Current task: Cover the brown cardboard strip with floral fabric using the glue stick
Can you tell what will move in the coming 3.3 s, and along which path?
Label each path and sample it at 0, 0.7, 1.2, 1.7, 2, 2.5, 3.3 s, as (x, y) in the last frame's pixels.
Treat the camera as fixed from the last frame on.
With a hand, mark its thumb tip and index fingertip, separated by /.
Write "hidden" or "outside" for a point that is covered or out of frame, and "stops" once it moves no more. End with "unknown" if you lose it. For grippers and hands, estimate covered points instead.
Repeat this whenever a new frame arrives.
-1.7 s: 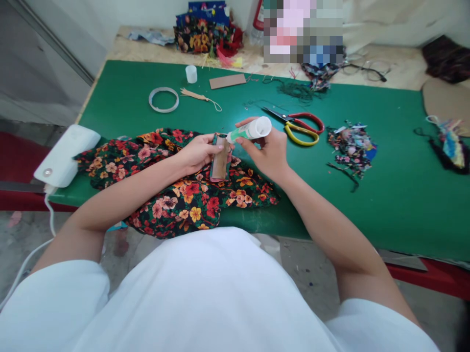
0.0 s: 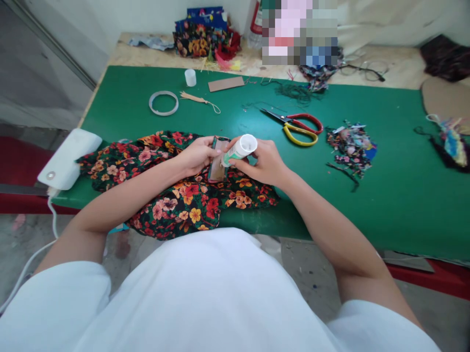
white and green glue stick: (239, 151) (246, 156) (245, 163) (258, 138) (240, 146) (237, 154) (249, 145)
cardboard strip with floral fabric backing: (217, 161) (218, 161) (218, 161) (219, 161) (218, 160) (218, 158) (224, 136)
left hand: (223, 154)/(227, 144) (223, 155)/(226, 145) (224, 155)/(227, 144) (224, 155)/(226, 144) (223, 155)/(225, 144) (222, 149)/(225, 139) (227, 136)/(229, 125)
right hand: (226, 160)/(228, 154) (235, 165)/(233, 157) (236, 174)/(233, 169) (244, 146)/(249, 131) (227, 157)/(227, 149) (225, 167)/(223, 159) (234, 155)/(232, 139)

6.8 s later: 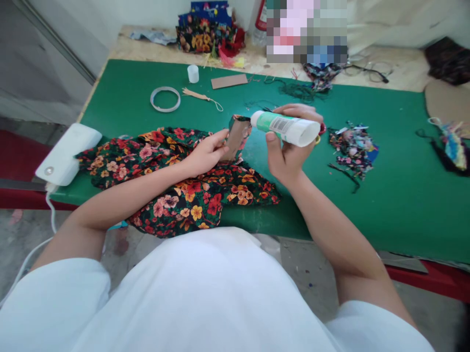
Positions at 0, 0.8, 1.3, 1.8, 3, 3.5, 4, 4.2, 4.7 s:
white and green glue stick: (283, 127) (277, 131) (284, 131) hidden (279, 117) (275, 114) (273, 112) (272, 113) (277, 108)
cardboard strip with floral fabric backing: (235, 139) (235, 139) (235, 140) (231, 139) (226, 139) (226, 141) (222, 143) (221, 142) (217, 134)
left hand: (229, 150)/(238, 137) (226, 151)/(237, 137) (228, 152)/(238, 136) (230, 148)/(235, 135) (229, 126)/(235, 129) (227, 127)/(237, 133) (226, 130)/(235, 129) (223, 131)/(229, 123) (218, 125)/(220, 114)

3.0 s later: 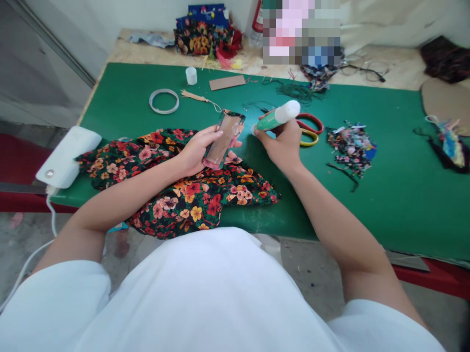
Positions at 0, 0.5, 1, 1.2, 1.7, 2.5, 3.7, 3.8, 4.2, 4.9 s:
white and green glue stick: (276, 117) (272, 114) (270, 113) (270, 113) (273, 108) stops
cardboard strip with floral fabric backing: (224, 140) (224, 142) (221, 143) (219, 143) (215, 135) (241, 130) (262, 134) (263, 133) (266, 132) (258, 138)
left hand: (227, 127)/(233, 129) (225, 127)/(235, 134) (224, 131)/(233, 130) (221, 132)/(227, 124) (216, 126)/(218, 115) (228, 133)/(223, 125) (237, 139)/(229, 136) (236, 138)/(229, 134) (229, 147)/(232, 136) (229, 157)/(228, 151)
right hand: (250, 132)/(263, 117) (252, 134)/(263, 119) (251, 133)/(263, 115) (256, 129)/(272, 110) (246, 149)/(241, 148) (253, 127)/(253, 132) (247, 133)/(246, 150) (248, 132)/(249, 148) (252, 129)/(258, 149) (246, 139)/(251, 153)

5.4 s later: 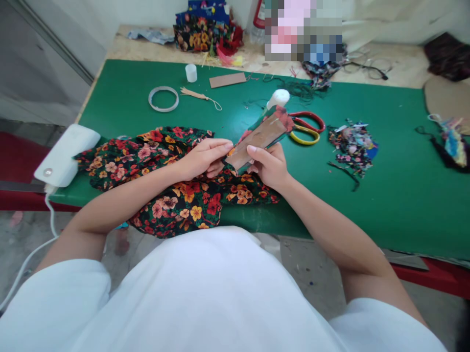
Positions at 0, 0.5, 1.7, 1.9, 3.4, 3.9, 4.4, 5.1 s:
cardboard strip with floral fabric backing: (258, 140) (256, 139) (256, 133) (256, 130) (246, 145) (246, 142) (244, 143) (242, 153)
left hand: (242, 141)/(224, 157) (240, 150)/(219, 160) (240, 146)/(219, 159) (238, 143)/(220, 158) (242, 153)/(224, 166) (242, 149)/(223, 164) (241, 143)/(225, 160) (244, 151)/(220, 164)
right hand: (243, 146)/(247, 161) (236, 144)/(246, 166) (243, 146)/(244, 165) (242, 146)/(243, 163) (237, 157)/(241, 173) (237, 155)/(240, 168) (240, 153)/(241, 169) (237, 156)/(244, 179)

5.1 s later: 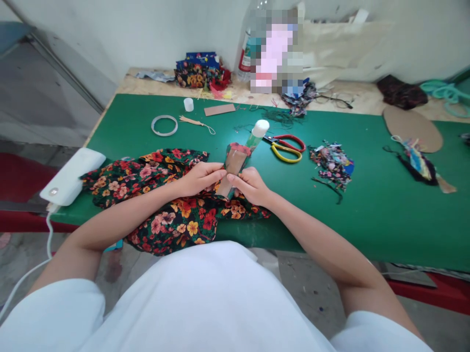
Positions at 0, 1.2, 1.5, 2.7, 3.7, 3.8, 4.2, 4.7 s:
left hand: (233, 171)/(214, 182) (233, 169)/(214, 180) (229, 166)/(216, 179) (228, 168)/(214, 180) (224, 169)/(210, 179) (228, 167)/(213, 178) (227, 161)/(220, 174) (229, 163)/(220, 176)
right hand: (227, 175)/(236, 194) (228, 172)/(236, 188) (228, 170)/(233, 187) (222, 178)/(236, 195) (221, 179)/(231, 196) (224, 174)/(230, 189) stops

